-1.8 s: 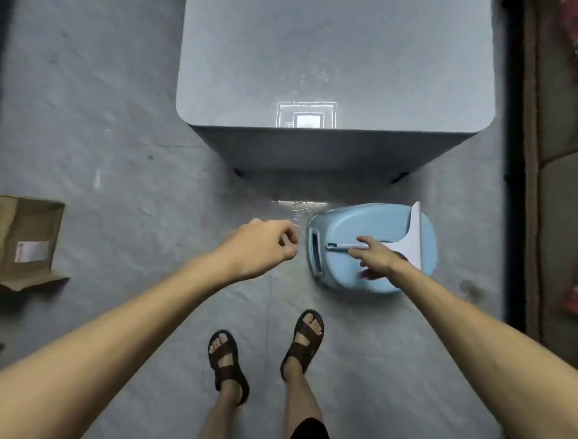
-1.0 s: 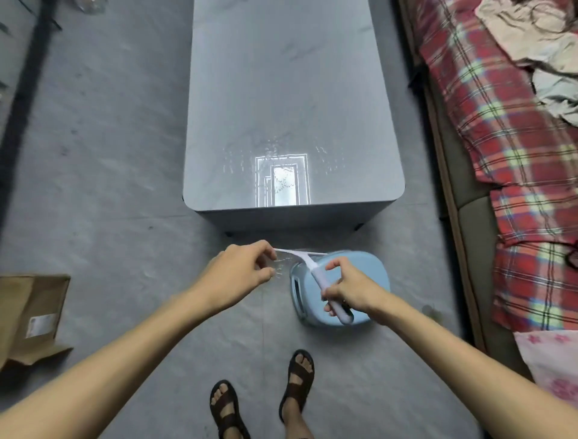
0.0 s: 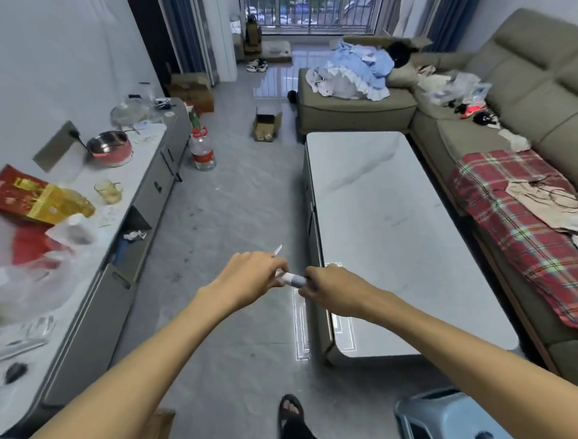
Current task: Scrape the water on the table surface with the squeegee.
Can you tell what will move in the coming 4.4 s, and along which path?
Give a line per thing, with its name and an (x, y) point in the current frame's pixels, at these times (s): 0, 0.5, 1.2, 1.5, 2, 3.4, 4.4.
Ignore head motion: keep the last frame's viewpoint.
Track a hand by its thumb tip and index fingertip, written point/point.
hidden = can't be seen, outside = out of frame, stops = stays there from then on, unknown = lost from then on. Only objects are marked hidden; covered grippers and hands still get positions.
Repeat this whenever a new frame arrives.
white squeegee: (285, 277) (285, 152) (337, 92) (359, 98) (385, 123) (408, 140) (378, 127)
left hand: (287, 279)/(285, 270) (268, 148)/(266, 147) (316, 80)/(317, 83) (336, 80)/(335, 82) (354, 113)/(355, 114) (356, 135)/(359, 136) (351, 124)/(352, 124)
right hand: (302, 286)/(319, 292) (297, 159)/(299, 160) (337, 92)/(337, 96) (361, 97)/(361, 100) (381, 122)/(385, 126) (402, 138)/(406, 141) (375, 132)/(379, 130)

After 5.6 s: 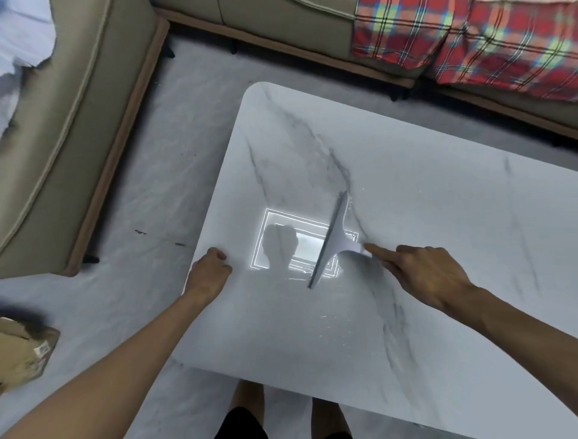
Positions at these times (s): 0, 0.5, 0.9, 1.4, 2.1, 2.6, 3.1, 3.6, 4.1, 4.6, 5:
white squeegee: (344, 243) (218, 310) (301, 304) (186, 349) (192, 329) (342, 320) (229, 380) (366, 368) (333, 371) (209, 386) (251, 346)
left hand: (225, 266)/(222, 256) (189, 329)/(188, 313) (190, 341)/(193, 332) (158, 365)/(155, 351) (181, 360)/(182, 346) (231, 371)/(239, 355) (203, 369)/(198, 355) (241, 378)/(240, 367) (254, 387)/(254, 368) (178, 372)/(174, 361) (209, 372)/(211, 362)
right hand: (383, 257)/(366, 239) (256, 311)/(235, 299) (337, 318)/(319, 299) (225, 345)/(204, 336) (236, 326)/(218, 315) (385, 345)/(370, 321) (271, 380)/(253, 363) (416, 386)/(394, 361) (387, 373)/(361, 359) (246, 373)/(229, 364) (289, 342)/(272, 334)

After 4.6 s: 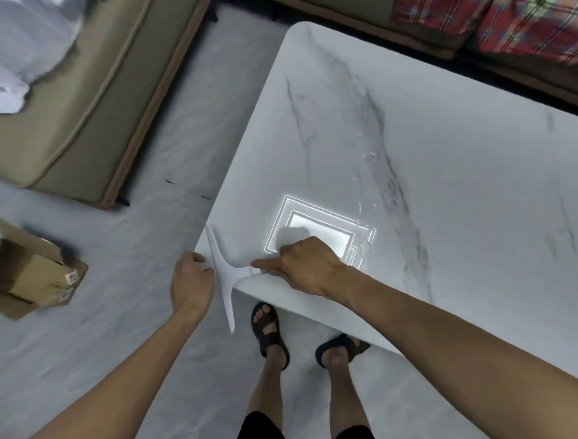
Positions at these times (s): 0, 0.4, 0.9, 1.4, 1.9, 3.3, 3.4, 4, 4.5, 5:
white squeegee: (235, 273) (277, 247) (421, 235) (432, 110) (422, 53) (478, 60) (445, 59) (468, 162) (391, 201) (367, 224)
left hand: (204, 270)/(201, 260) (232, 277)/(235, 268) (296, 264)/(299, 259) (323, 191)/(319, 182) (334, 178)/(329, 165) (340, 197)/(344, 186) (339, 197)/(346, 185) (346, 224)/(348, 213) (313, 217)/(314, 212) (318, 250)/(313, 234)
right hand: (271, 266)/(254, 260) (314, 245)/(298, 240) (463, 253)/(445, 237) (463, 139)/(456, 128) (442, 93)/(434, 73) (485, 85)/(477, 80) (459, 83)/(451, 76) (516, 187)/(491, 166) (423, 215)/(401, 199) (407, 228)/(386, 216)

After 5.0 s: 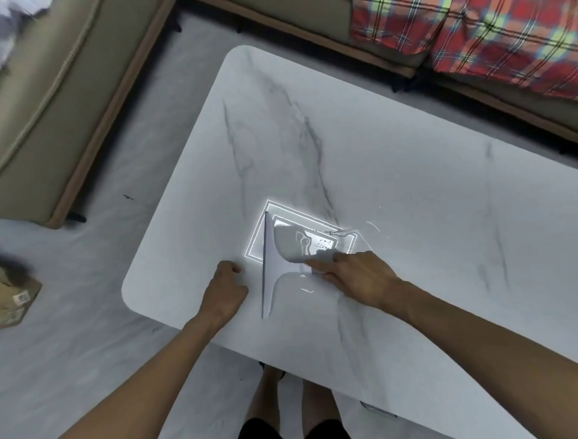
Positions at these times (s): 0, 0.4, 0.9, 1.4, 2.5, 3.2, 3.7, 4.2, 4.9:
white squeegee: (282, 266) (386, 256) (245, 315) (394, 327) (374, 306) (371, 351) (327, 372) (303, 323) (467, 373)
left hand: (242, 288)/(239, 270) (260, 295)/(266, 282) (217, 296)/(222, 282) (276, 348)/(285, 331) (265, 342)/(267, 331) (288, 364)/(287, 345) (254, 355)/(255, 341) (250, 354)/(253, 336) (340, 396)/(342, 371)
right hand: (321, 272)/(302, 258) (435, 276)/(419, 259) (286, 321)/(270, 305) (449, 352)/(425, 326) (418, 334)/(405, 311) (423, 374)/(402, 348) (363, 379)/(343, 359) (345, 335)/(328, 317) (519, 411)/(493, 380)

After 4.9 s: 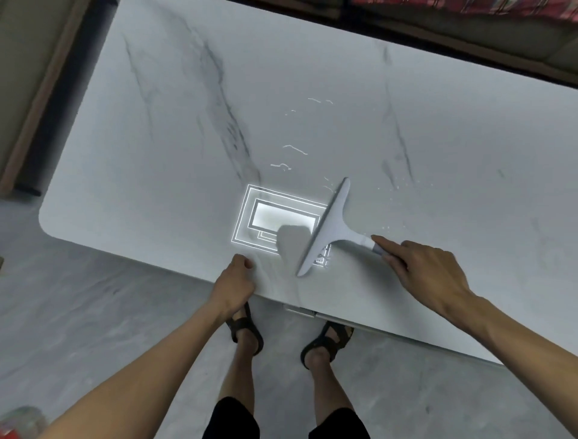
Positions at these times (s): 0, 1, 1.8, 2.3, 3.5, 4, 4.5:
white squeegee: (340, 232) (383, 251) outside (354, 71) (343, 97) (271, 23) (307, 139)
left hand: (238, 282)/(245, 264) (291, 278)/(291, 272) (251, 159)/(250, 150) (252, 157)/(251, 147) (242, 183)/(243, 176) (223, 195)/(222, 184) (237, 202)/(238, 192)
right hand: (380, 252)/(365, 237) (432, 262)/(414, 245) (337, 26)/(332, 22) (389, 98)/(378, 81) (384, 118)/(368, 99) (291, 56)/(282, 46) (359, 159)/(336, 140)

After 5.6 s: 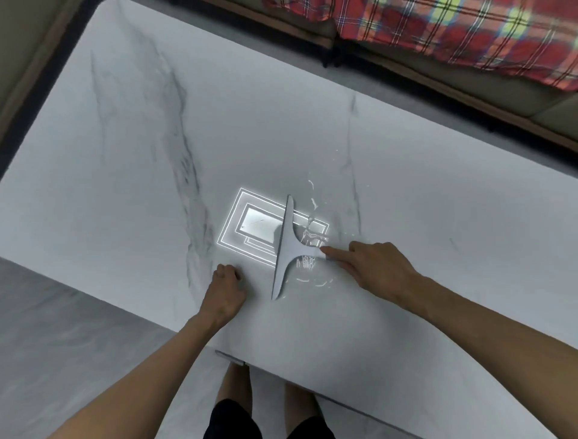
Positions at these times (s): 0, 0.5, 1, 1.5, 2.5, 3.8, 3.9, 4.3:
white squeegee: (297, 249) (336, 265) (219, 352) (355, 347) (404, 371) (423, 248) (412, 199) (337, 79)
left hand: (236, 290)/(240, 281) (228, 303)/(230, 293) (199, 346)/(198, 339) (254, 366)/(253, 351) (266, 358)/(263, 347) (300, 261)/(298, 266) (291, 235)/(290, 241) (281, 215)/(280, 206)
right hand: (345, 262)/(328, 249) (381, 285)/(363, 266) (264, 360)/(246, 343) (408, 370)/(390, 348) (468, 396)/(446, 378) (472, 268)/(457, 257) (452, 229)/(441, 227) (358, 104)/(353, 98)

